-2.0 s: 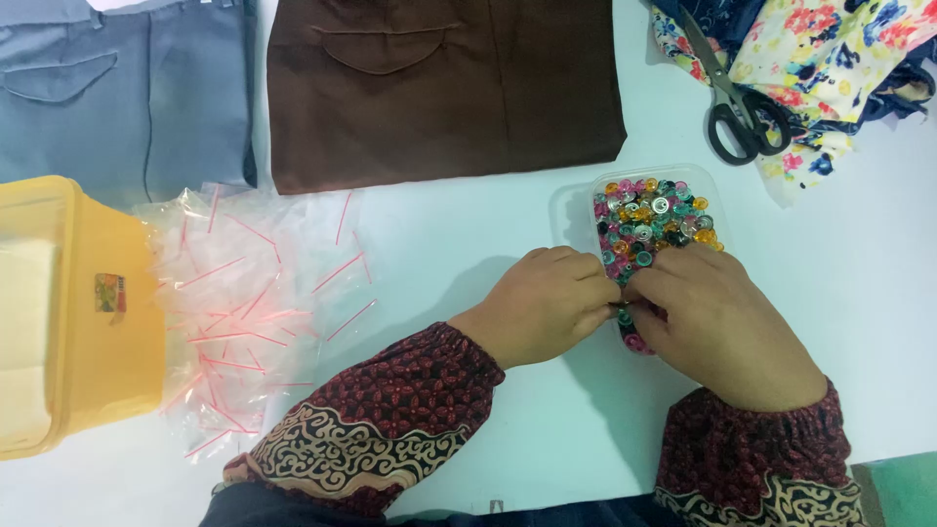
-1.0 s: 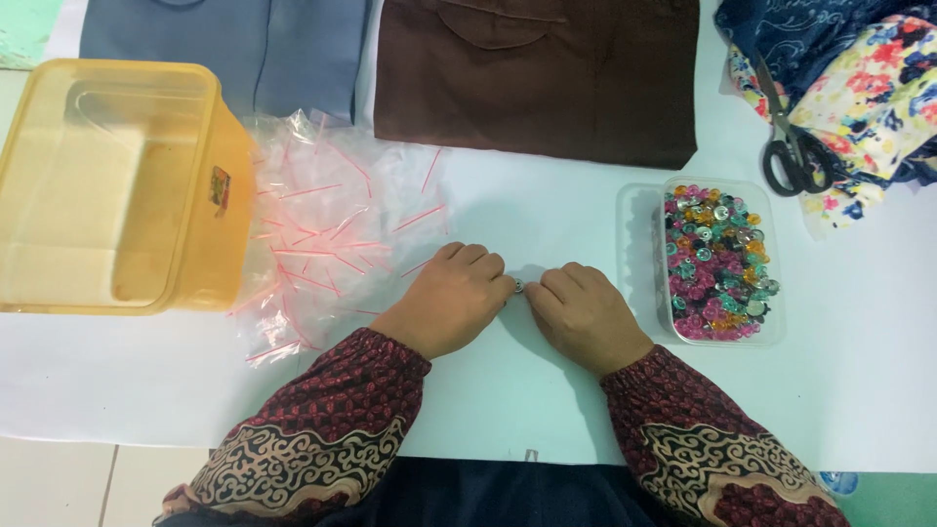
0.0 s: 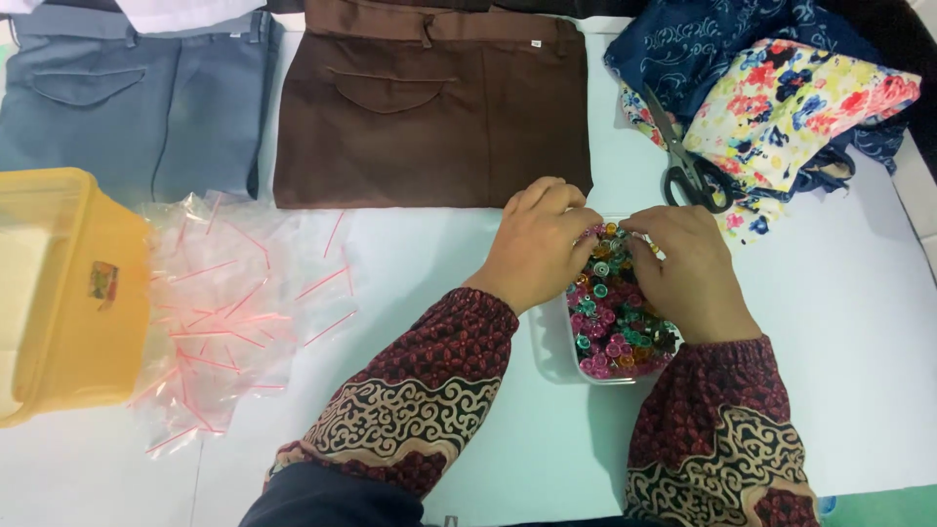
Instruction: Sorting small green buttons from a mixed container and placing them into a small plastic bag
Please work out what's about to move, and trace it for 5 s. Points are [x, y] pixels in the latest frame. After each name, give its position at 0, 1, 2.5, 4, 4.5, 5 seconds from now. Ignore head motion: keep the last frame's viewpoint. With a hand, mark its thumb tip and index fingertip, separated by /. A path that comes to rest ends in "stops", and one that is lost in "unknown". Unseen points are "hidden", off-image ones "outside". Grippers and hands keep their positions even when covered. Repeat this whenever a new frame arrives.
small silvery green button: hidden hidden hidden [534, 349] [516, 356] [427, 327]
left hand: [590, 240]/[594, 222] [566, 240]/[564, 241] [530, 361]/[540, 322] [531, 351]/[533, 350] [514, 354]/[515, 355] [422, 325]/[423, 327]
right hand: [632, 234]/[623, 224] [602, 231]/[594, 224] [556, 260]/[547, 249] [649, 275]/[638, 255] [643, 272]/[631, 251] [568, 290]/[560, 287]

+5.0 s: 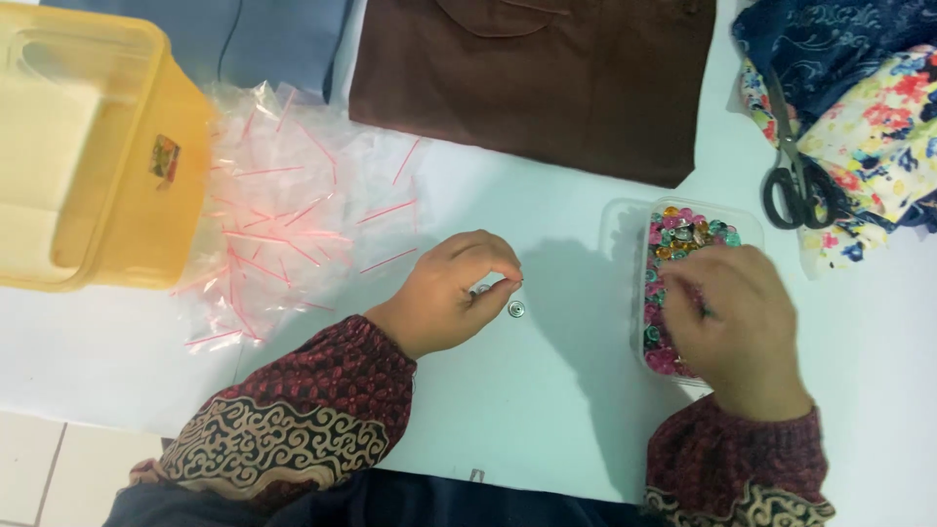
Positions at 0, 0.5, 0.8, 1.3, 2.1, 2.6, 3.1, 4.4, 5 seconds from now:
small silvery green button: [520, 281] [494, 270] [481, 264] [463, 256] stops
small silvery green button: hidden [516, 309] [512, 311] [510, 299] [507, 279] stops
left hand: [511, 277]/[515, 280] [467, 265]/[471, 270] [469, 273]/[466, 275] [639, 296]/[639, 295] [692, 275]/[710, 254] [704, 273]/[716, 266] [693, 274]/[708, 266] [473, 240]/[481, 231] [478, 265]/[489, 265]
right hand: [673, 275]/[666, 270] [518, 283]/[503, 281] [515, 299]/[500, 297] [784, 269]/[772, 254] [750, 260]/[745, 256] [729, 264]/[716, 262] [724, 266]/[713, 241] [495, 316]/[483, 314] [510, 286]/[509, 285]

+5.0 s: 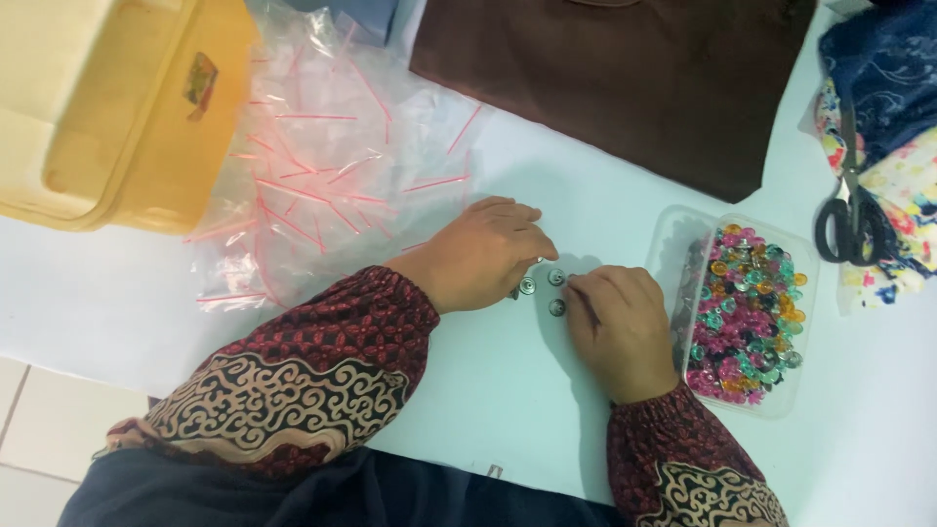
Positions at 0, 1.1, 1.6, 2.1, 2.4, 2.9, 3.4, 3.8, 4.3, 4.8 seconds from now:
dark round metal button: hidden hidden hidden hidden hidden hidden hidden [548, 331] [539, 311] [542, 308]
left hand: [533, 255]/[543, 256] [752, 278]/[749, 279] [738, 287]/[742, 262] [736, 288]/[744, 267] [739, 285]/[742, 274] [754, 281]/[750, 279] [747, 286]/[754, 298] [509, 283]/[505, 288] [503, 290]/[503, 293] [487, 297]/[516, 247]
right hand: [570, 283]/[569, 283] [801, 299]/[782, 282] [778, 287]/[778, 286] [778, 291]/[779, 287] [781, 288]/[778, 286] [785, 291]/[775, 282] [824, 299]/[825, 293] [561, 334]/[555, 327] [557, 315]/[548, 302] [585, 293]/[581, 263]

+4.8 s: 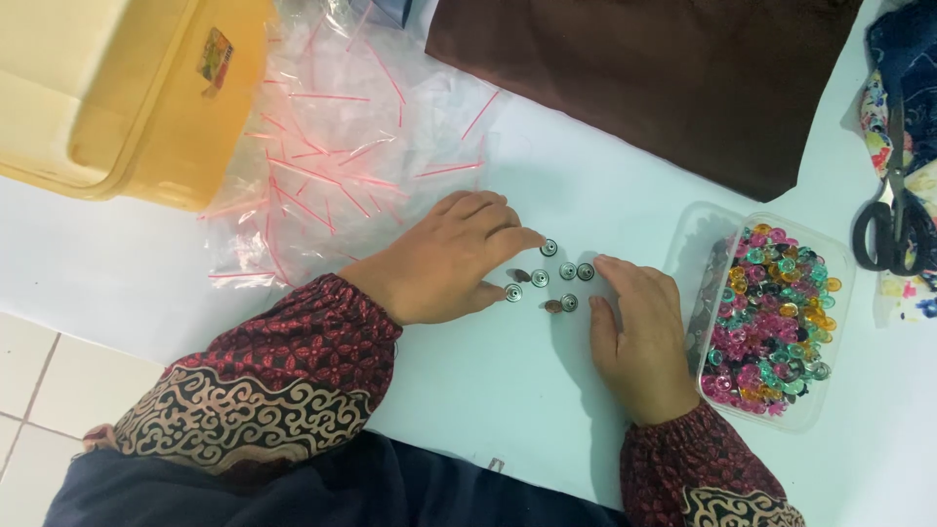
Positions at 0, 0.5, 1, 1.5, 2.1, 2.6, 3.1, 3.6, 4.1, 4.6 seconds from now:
small shiny metal button: hidden hidden hidden hidden hidden [797, 386] [833, 368] [552, 258] hidden hidden
left hand: [498, 291]/[530, 240] [510, 310]/[528, 259] [509, 312]/[532, 265] [512, 312]/[542, 246] [596, 448]/[646, 420] [612, 442]/[665, 401] [646, 455]/[711, 424] [515, 248]/[551, 201] [543, 279]/[568, 226] [577, 336]/[605, 251]
right hand: [600, 292]/[597, 260] [581, 308]/[586, 268] [571, 308]/[576, 271] [568, 328]/[575, 293] [870, 389]/[867, 375] [792, 401]/[804, 377] [845, 379]/[834, 377] [565, 252]/[565, 260] [596, 257]/[605, 206] [614, 272]/[622, 192]

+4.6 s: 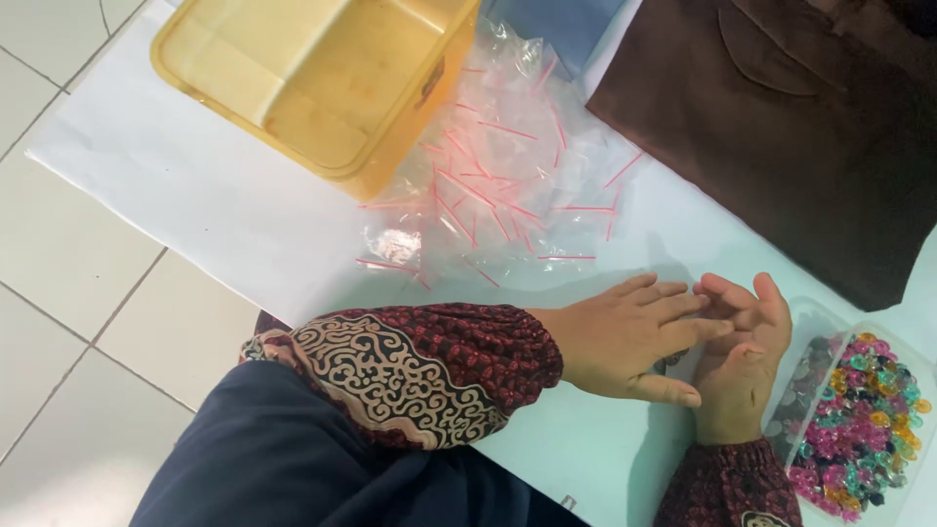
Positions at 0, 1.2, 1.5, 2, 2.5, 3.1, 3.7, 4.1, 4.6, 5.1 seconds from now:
small clear zip bag with red seal: hidden [708, 120] outside outside outside outside outside outside outside outside
left hand: [694, 401]/[729, 327] [620, 222]/[625, 164] outside outside outside outside outside outside outside outside
right hand: [759, 353]/[760, 278] [721, 202]/[715, 205] [885, 306]/[911, 303] outside outside outside outside outside outside outside

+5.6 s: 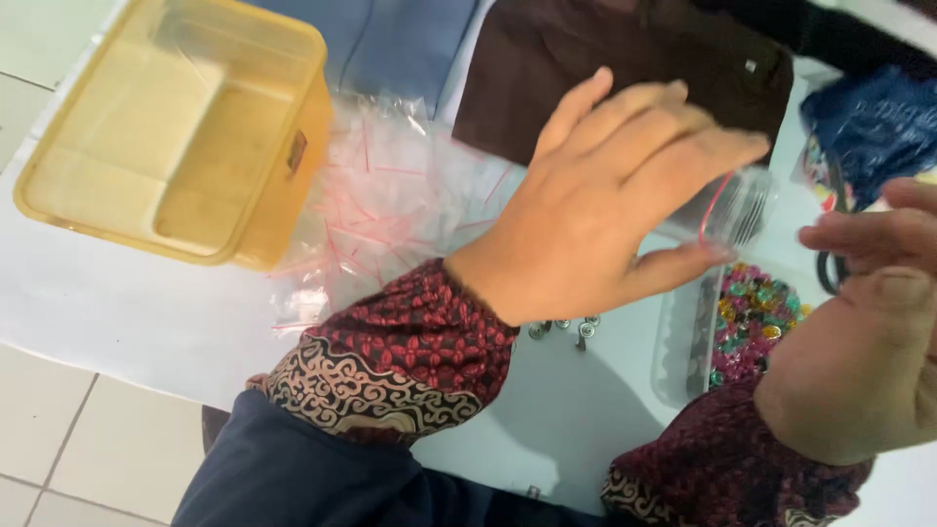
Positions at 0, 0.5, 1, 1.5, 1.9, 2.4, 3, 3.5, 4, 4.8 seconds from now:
small clear zip bag with red seal: [729, 209] [691, 211] [654, 267] [655, 270] [697, 314] [666, 204] [643, 217] [629, 240] [646, 279] [643, 237]
small silvery green button: [586, 331] [586, 331] [586, 331] [586, 331] [586, 331] [586, 331] [586, 331] [635, 315] [716, 290] hidden
left hand: [722, 252]/[747, 148] [678, 263]/[709, 162] [635, 305]/[663, 235] [649, 311]/[676, 240] [686, 368]/[709, 293] [664, 260]/[683, 181] [640, 276]/[655, 197] [626, 288]/[643, 215] [638, 321]/[649, 257] [636, 280]/[640, 215]
right hand: [897, 271]/[862, 223] [614, 320]/[596, 320] [600, 310]/[605, 316] [700, 356]/[695, 343] [796, 332]/[830, 354] [769, 327]/[773, 322] [597, 371]/[602, 338] [596, 336]/[611, 348] [709, 301]/[723, 306] [592, 370]/[601, 341]

